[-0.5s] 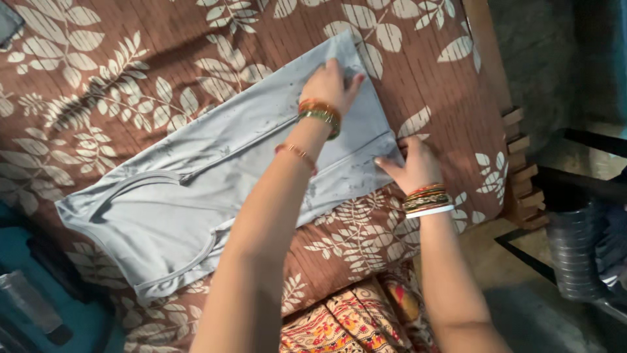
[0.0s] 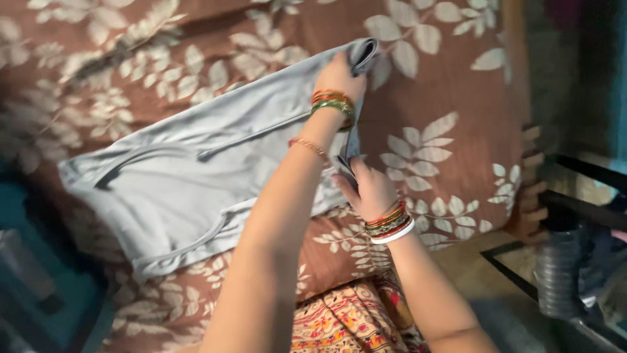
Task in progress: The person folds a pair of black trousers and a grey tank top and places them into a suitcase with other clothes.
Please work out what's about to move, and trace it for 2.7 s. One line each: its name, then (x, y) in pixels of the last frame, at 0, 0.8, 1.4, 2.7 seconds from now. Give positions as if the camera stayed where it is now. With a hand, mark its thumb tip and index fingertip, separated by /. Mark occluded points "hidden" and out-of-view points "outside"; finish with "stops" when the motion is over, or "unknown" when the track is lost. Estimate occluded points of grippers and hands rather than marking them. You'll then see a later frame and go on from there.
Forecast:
grey tank top: (220, 169) (192, 169) (182, 179) (151, 213)
left hand: (359, 75)/(344, 63) (92, 158)/(75, 152) (230, 103)/(221, 94) unknown
right hand: (337, 180)/(352, 170) (167, 264)/(168, 245) (270, 192)/(278, 169) (192, 268)/(184, 257)

